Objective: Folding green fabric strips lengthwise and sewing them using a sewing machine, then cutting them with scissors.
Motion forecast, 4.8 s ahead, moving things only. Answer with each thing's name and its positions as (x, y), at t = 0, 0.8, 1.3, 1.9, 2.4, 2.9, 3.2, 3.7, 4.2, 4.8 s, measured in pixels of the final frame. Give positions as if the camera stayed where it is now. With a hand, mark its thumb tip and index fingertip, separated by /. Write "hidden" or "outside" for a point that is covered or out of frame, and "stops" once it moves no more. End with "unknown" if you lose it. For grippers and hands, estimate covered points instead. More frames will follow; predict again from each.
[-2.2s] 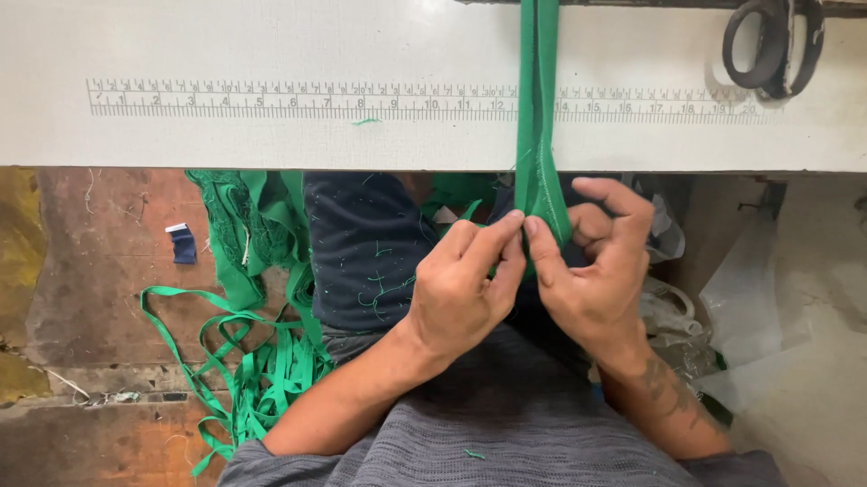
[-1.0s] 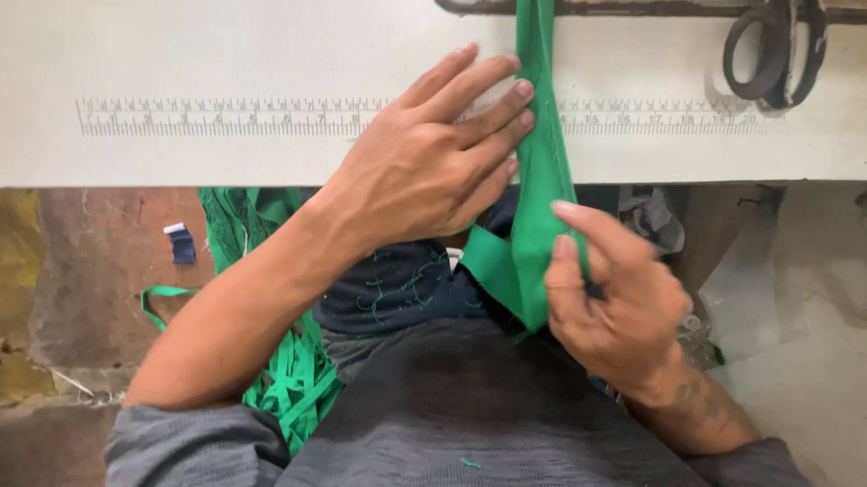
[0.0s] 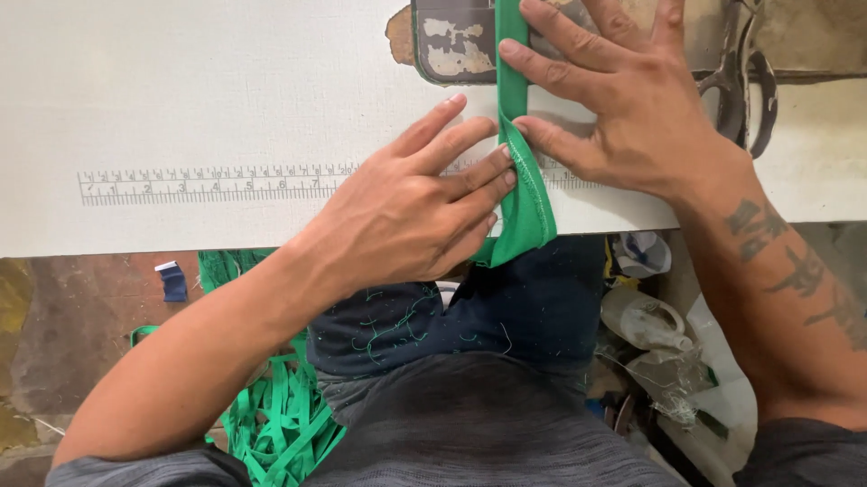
long green fabric strip: (520, 156) (517, 104) (512, 153) (523, 237) (524, 234) (522, 215) (524, 209) (509, 203) (516, 154) (511, 137)
left hand: (499, 218)/(513, 177) (500, 151)/(510, 116) (452, 287)/(450, 278) (491, 288)/(496, 272) (498, 295)/(503, 269) (504, 292)/(504, 282) (497, 195)/(493, 167) (510, 204)/(495, 149) (503, 190)/(494, 149) (501, 188)/(490, 153)
right hand: (521, 120)/(500, 50) (530, 58)/(505, 27) (525, 280)/(544, 241) (540, 301)/(552, 313) (550, 293)/(571, 273) (542, 281)/(498, 229) (549, 282)/(497, 226) (514, 354)/(514, 312) (502, 184)/(502, 86) (502, 198)/(497, 103)

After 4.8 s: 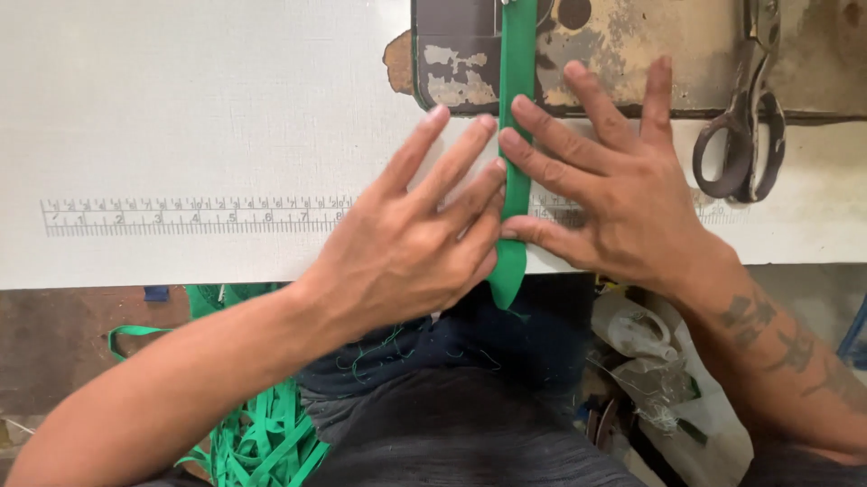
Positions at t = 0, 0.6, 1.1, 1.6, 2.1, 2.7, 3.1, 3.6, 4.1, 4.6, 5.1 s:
long green fabric strip: (515, 183) (510, 172) (507, 194) (523, 227) (523, 234) (509, 201) (516, 168) (512, 190) (516, 179) (513, 185) (515, 152)
left hand: (501, 229)/(490, 190) (499, 162)/(483, 121) (480, 341)/(463, 295) (482, 344)/(477, 339) (500, 311)/(493, 290) (493, 317)/(491, 306) (496, 298)/(480, 305) (511, 239)/(503, 167) (498, 236)/(497, 186) (495, 236)/(495, 188) (495, 184)/(477, 156)
right hand: (501, 234)/(499, 138) (506, 140)/(503, 48) (536, 318)/(540, 294) (518, 340)/(568, 301) (544, 331)/(519, 342) (507, 229)/(505, 177) (525, 240)/(493, 196) (503, 342)/(521, 316) (509, 214)/(511, 139) (509, 222)/(505, 153) (516, 172)/(501, 100)

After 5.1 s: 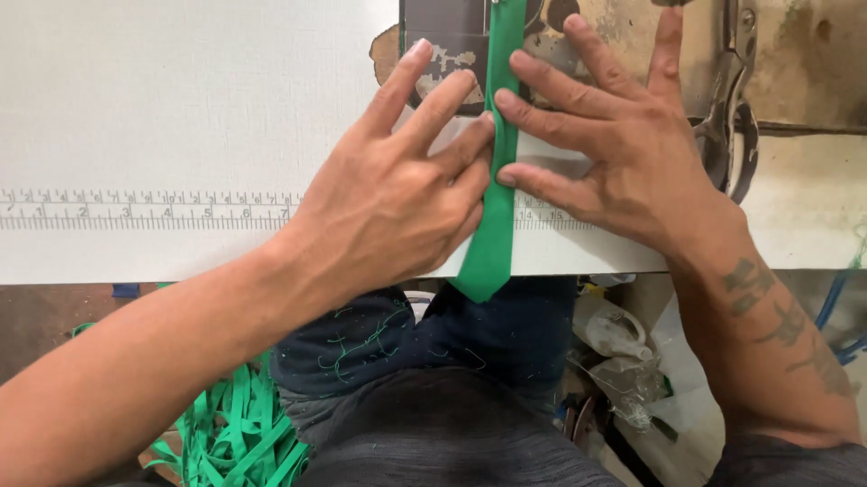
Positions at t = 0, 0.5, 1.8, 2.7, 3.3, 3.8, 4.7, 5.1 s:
long green fabric strip: (504, 153) (493, 178) (493, 178) (493, 178) (493, 178) (492, 172) (494, 208) (493, 189)
large metal scissors with dark handles: (727, 95) (727, 95) (705, 104) (670, 236) (549, 369) (747, 125) (731, 134) (731, 134)
left hand: (486, 184)/(468, 156) (471, 264)/(482, 227) (451, 285)/(437, 272) (457, 191)/(445, 187) (430, 189)/(427, 202) (460, 315)/(447, 294) (477, 329)/(488, 310) (479, 320)/(477, 294)
right hand: (507, 173)/(493, 100) (556, 174)/(558, 125) (653, 139)/(715, 133) (657, 329)/(687, 235) (611, 476)/(562, 356) (694, 182)/(726, 150) (511, 335)/(525, 342) (496, 316)/(534, 295)

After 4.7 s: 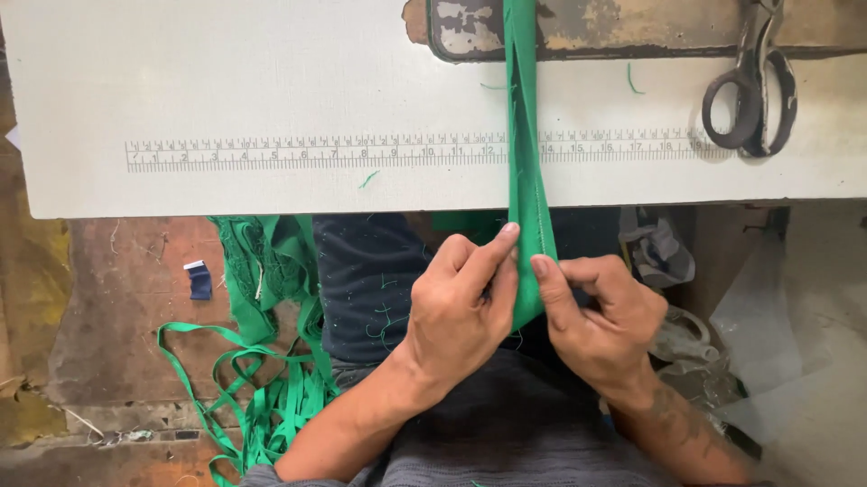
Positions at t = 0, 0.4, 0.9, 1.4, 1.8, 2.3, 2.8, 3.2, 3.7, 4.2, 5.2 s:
long green fabric strip: (526, 169) (522, 147) (521, 122) (524, 140) (524, 139) (531, 118) (526, 100) (521, 104) (525, 118) (527, 121) (522, 102)
left hand: (508, 253)/(517, 230) (510, 247)/(508, 225) (500, 246)/(512, 227) (497, 244)/(509, 227) (500, 176)/(489, 161) (511, 173)/(517, 135) (506, 159)/(508, 131) (497, 173)/(513, 125) (491, 189)/(517, 132) (493, 193)/(516, 128) (499, 189)/(512, 145)
right hand: (542, 263)/(556, 270) (528, 252)/(563, 225) (495, 134)/(503, 55) (532, 84)/(497, 26) (529, 211)/(502, 166) (531, 205)/(538, 210) (535, 119)/(543, 43) (526, 134)/(528, 56) (535, 179)/(562, 207) (544, 183)/(569, 208) (517, 125)/(504, 36)

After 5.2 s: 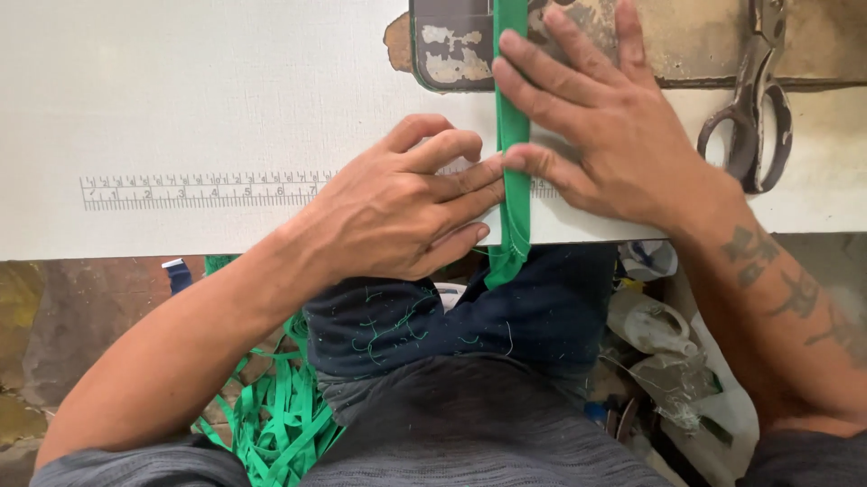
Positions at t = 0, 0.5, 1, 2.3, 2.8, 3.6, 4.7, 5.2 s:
long green fabric strip: (513, 142) (517, 163) (520, 106) (512, 165) (515, 163) (513, 156) (520, 117) (506, 172)
left hand: (489, 234)/(502, 186) (488, 228)/(500, 181) (485, 132)/(495, 101) (495, 282)/(501, 262) (490, 211)/(492, 172) (498, 227)/(502, 184) (493, 150)/(504, 109) (462, 279)/(443, 260)
right hand: (508, 162)/(495, 68) (501, 211)/(504, 123) (507, 130)/(504, 40) (510, 259)/(558, 230) (487, 250)/(489, 211) (509, 136)/(507, 25) (528, 96)/(488, 48) (528, 261)/(550, 220)

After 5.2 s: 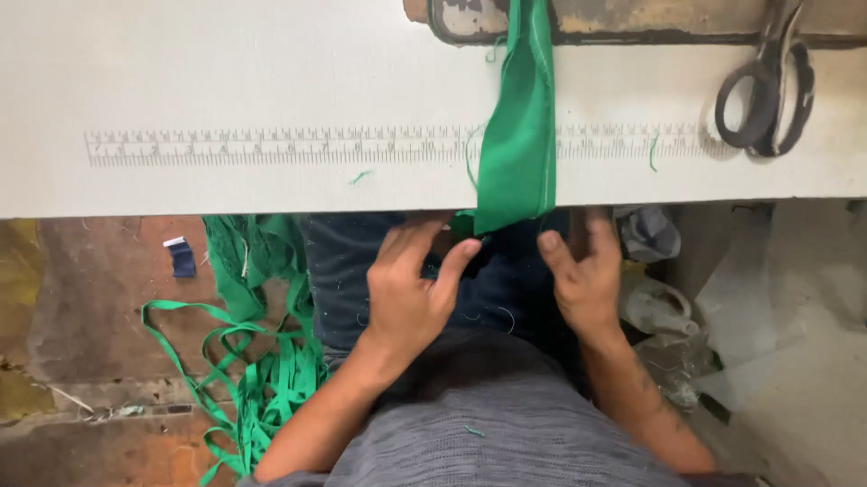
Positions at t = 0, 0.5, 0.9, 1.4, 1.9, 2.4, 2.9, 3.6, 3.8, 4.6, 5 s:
long green fabric strip: (522, 135) (535, 147) (530, 133) (533, 135) (531, 136) (533, 116) (535, 104) (531, 95) (528, 126) (536, 57) (533, 96)
left hand: (477, 242)/(458, 223) (508, 246)/(508, 235) (504, 236)/(510, 230) (501, 239)/(511, 228) (503, 235)/(510, 229) (529, 207)/(510, 191) (514, 183)/(527, 130) (504, 192)/(528, 136) (500, 207)/(517, 154) (502, 106)/(528, 45) (503, 159)/(521, 82)
right hand: (542, 227)/(566, 185) (555, 230)/(556, 246) (538, 222)/(565, 221) (499, 62)/(509, 44) (541, 181)/(567, 149) (516, 178)/(516, 142) (548, 182)/(565, 188) (531, 134)/(522, 37) (514, 174)/(511, 72) (519, 85)/outside (529, 132)/(565, 103)

